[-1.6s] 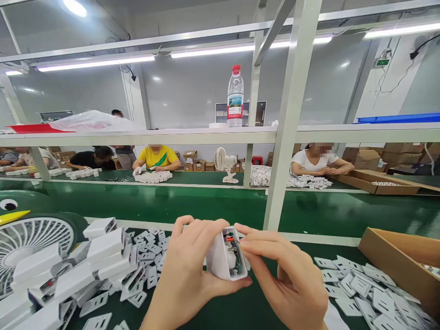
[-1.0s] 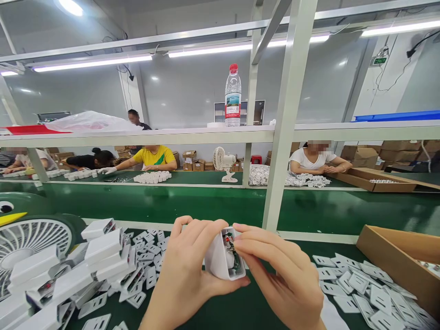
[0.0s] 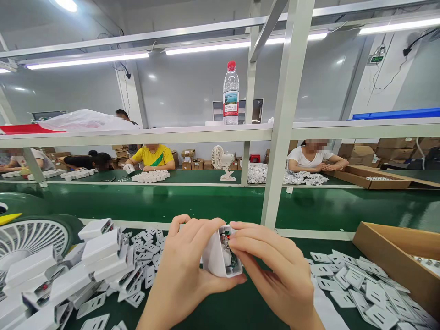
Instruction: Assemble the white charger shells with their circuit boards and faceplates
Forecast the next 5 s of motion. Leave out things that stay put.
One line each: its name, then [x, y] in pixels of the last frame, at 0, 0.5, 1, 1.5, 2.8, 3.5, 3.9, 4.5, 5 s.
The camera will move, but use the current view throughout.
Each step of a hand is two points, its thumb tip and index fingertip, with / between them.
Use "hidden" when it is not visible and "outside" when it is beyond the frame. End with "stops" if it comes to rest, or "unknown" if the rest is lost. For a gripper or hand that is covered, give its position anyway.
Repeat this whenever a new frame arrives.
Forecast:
white charger shell with circuit board: [223, 251] [223, 251] [220, 233] [222, 230] stops
left hand: [240, 265]/[227, 229] [240, 261]/[228, 227] [219, 235]/[225, 219] [215, 240]/[227, 229] [214, 238]/[230, 231] [213, 237]/[229, 227] [215, 237]/[230, 227] [225, 234]/[230, 219] [217, 233]/[228, 220]
right hand: [241, 243]/[231, 249] [243, 240]/[236, 247] [255, 244]/[246, 256] [249, 242]/[244, 254] [239, 240]/[240, 246] [237, 239]/[240, 243] [236, 239]/[240, 245] [239, 238]/[236, 244] [240, 238]/[238, 246]

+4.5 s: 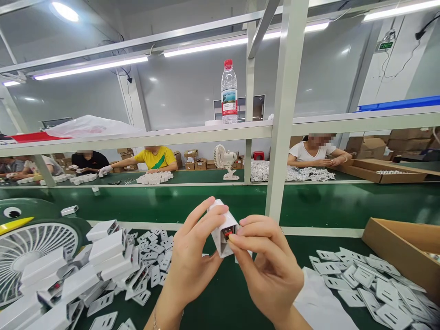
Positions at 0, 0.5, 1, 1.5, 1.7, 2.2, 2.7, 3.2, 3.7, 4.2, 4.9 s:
white charger shell with circuit board: [223, 229] [221, 227] [226, 237] [227, 237] [227, 237] [229, 238] [234, 247] [235, 251] [232, 246] [232, 246] [231, 242]
thin metal pin: hidden hidden [237, 228] hidden hidden hidden hidden hidden [242, 242] hidden hidden
left hand: [223, 234]/[226, 219] [216, 233]/[225, 219] [245, 256]/[224, 214] [231, 241]/[229, 213] [229, 241]/[231, 215] [229, 246]/[241, 229] [241, 259]/[236, 221] [241, 261]/[238, 224] [240, 255]/[234, 220] [239, 252]/[236, 220] [236, 246]/[235, 219]
right hand: [236, 237]/[231, 243] [237, 237]/[234, 245] [245, 233]/[243, 236] [243, 233]/[239, 236] [247, 236]/[238, 242] [261, 240]/[245, 254] [249, 236]/[242, 243] [251, 239]/[245, 247] [256, 239]/[250, 251] [253, 236]/[244, 249] [250, 244]/[238, 245]

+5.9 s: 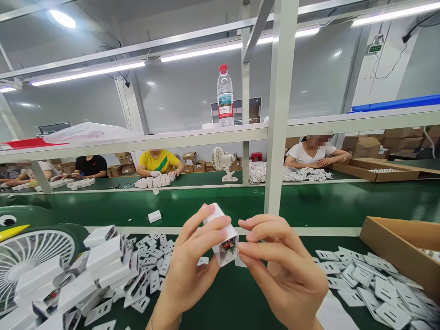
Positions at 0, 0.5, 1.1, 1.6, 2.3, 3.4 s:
thin metal pin: hidden hidden hidden [244, 233] [239, 250] [250, 251]
left hand: [215, 245]/[225, 235] [212, 240]/[228, 232] [213, 238]/[228, 233] [229, 247]/[226, 224] [224, 246]/[223, 227] [223, 240]/[212, 214]
right hand: [246, 246]/[240, 253] [242, 243]/[236, 250] [245, 244]/[237, 249] [254, 238]/[250, 242] [253, 244]/[245, 254] [256, 244]/[252, 252]

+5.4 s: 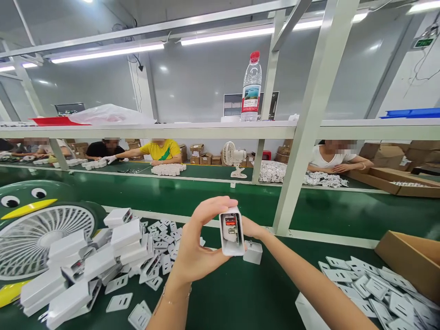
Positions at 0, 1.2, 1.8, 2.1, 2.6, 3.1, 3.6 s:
white charger shell with circuit board: [232, 231] [268, 254] [260, 244] [265, 251] [260, 249] [259, 243] [260, 248]
left hand: [249, 250]/[230, 210] [273, 267]/[275, 231] [256, 246]/[276, 235] [264, 255]/[276, 231] [257, 252]/[272, 229] [260, 250]/[266, 221] [264, 262]/[264, 223]
right hand: [223, 221]/[226, 222] [295, 254]/[290, 263] [296, 257]/[283, 263] [291, 250]/[286, 260] [286, 244]/[278, 252] [282, 243]/[274, 247] [289, 246]/[296, 253]

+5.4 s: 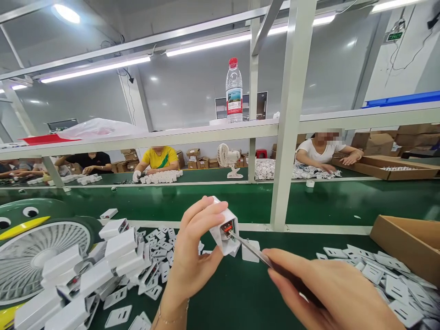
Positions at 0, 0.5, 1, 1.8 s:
left hand: [224, 234]/[224, 217] [223, 234]/[214, 214] [222, 227]/[217, 212] [220, 223]/[214, 208]
right hand: [270, 275]/[258, 260] [282, 265]/[267, 255] [275, 259]/[267, 252] [279, 253]/[284, 263]

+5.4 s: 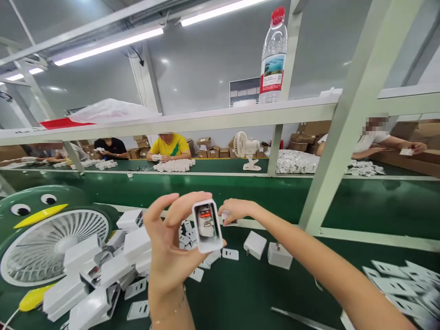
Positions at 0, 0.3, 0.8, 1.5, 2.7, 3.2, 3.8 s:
white charger shell with circuit board: [207, 225] [231, 226] [286, 251] [294, 271] [306, 271] [304, 268] [303, 267]
thin metal pin: [318, 283] [337, 295] [360, 309] hidden [369, 292] [371, 292] [382, 302]
white charger body: [228, 217] [248, 235] hidden hidden hidden hidden hidden
left hand: [225, 238]/[180, 199] [246, 246]/[210, 202] [286, 265]/[275, 217] [289, 273]/[287, 241] [289, 270]/[317, 248] [285, 266]/[323, 246] [286, 267]/[316, 248]
right hand: [222, 225]/[221, 219] [248, 247]/[240, 228] [332, 289]/[325, 294] [401, 307]/outside [353, 281]/[351, 296] [351, 274]/[350, 291] [350, 272]/[351, 294]

